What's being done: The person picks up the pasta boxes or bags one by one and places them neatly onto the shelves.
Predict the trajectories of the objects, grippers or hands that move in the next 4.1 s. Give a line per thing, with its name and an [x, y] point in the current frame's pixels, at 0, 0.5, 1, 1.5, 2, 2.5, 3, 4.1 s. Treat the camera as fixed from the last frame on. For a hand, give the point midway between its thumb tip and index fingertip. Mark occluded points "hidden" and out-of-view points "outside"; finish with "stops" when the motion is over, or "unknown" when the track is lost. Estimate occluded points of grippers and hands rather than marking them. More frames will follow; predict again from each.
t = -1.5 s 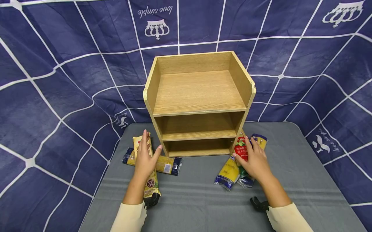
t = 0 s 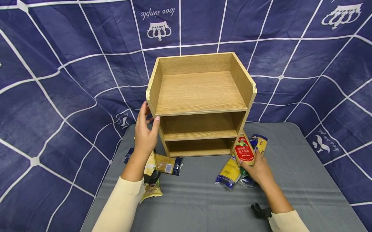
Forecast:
green and red Olivoila spaghetti bag: [244, 152] [245, 152] [245, 152] [245, 152] [245, 151] [246, 151] [248, 148] [252, 140]
left hand: [148, 109] [147, 99] stops
right hand: [250, 158] [250, 162] [248, 162] [247, 160] [248, 160] [250, 158] [252, 157] [258, 152]

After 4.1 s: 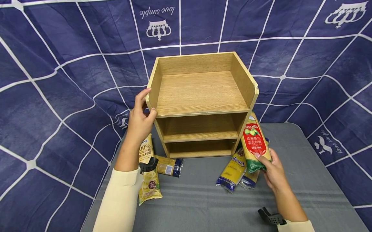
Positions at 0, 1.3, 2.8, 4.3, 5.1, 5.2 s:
green and red Olivoila spaghetti bag: [253, 142] [261, 130] [271, 111] [274, 84] [249, 90] [247, 92]
right hand: [259, 154] [268, 144] [281, 127] [285, 102] [264, 109] [261, 110]

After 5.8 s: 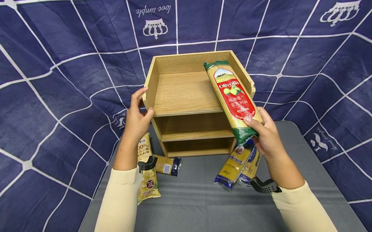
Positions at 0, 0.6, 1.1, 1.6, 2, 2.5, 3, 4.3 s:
green and red Olivoila spaghetti bag: [232, 99] [231, 100] [230, 99] [230, 99] [230, 99] [229, 97] [227, 92] [226, 90]
right hand: [247, 114] [240, 113] [239, 110] [246, 115] [238, 124] [234, 121] [231, 111] [245, 117]

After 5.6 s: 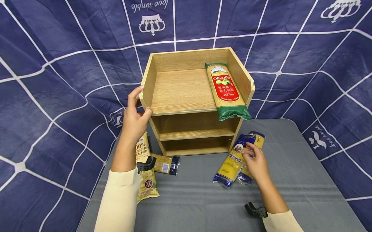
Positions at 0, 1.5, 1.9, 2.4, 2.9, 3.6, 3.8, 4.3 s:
right hand: [245, 148] [241, 173] [236, 175] [236, 172] [227, 171] stops

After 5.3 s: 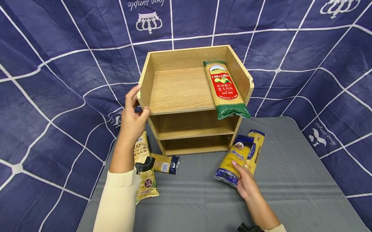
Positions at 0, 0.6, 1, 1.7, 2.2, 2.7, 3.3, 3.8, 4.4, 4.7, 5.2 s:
blue and yellow Ankara spaghetti bag: [235, 159] [236, 161] [238, 161] [240, 159] [241, 159] [243, 158] [241, 157] [231, 156] [225, 152] [226, 149] [226, 144]
right hand: [233, 162] [232, 168] [233, 170] [234, 172] [235, 174] [236, 175] [233, 175] [228, 174] [226, 169] [226, 164] [228, 158]

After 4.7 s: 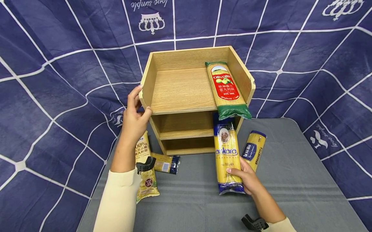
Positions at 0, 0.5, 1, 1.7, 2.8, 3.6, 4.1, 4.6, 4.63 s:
blue and yellow Ankara spaghetti bag: [227, 150] [227, 144] [228, 140] [226, 134] [226, 134] [225, 127] [224, 123] stops
right hand: [227, 165] [229, 158] [230, 154] [231, 144] [232, 157] [230, 147] [229, 141] [231, 147] [230, 148]

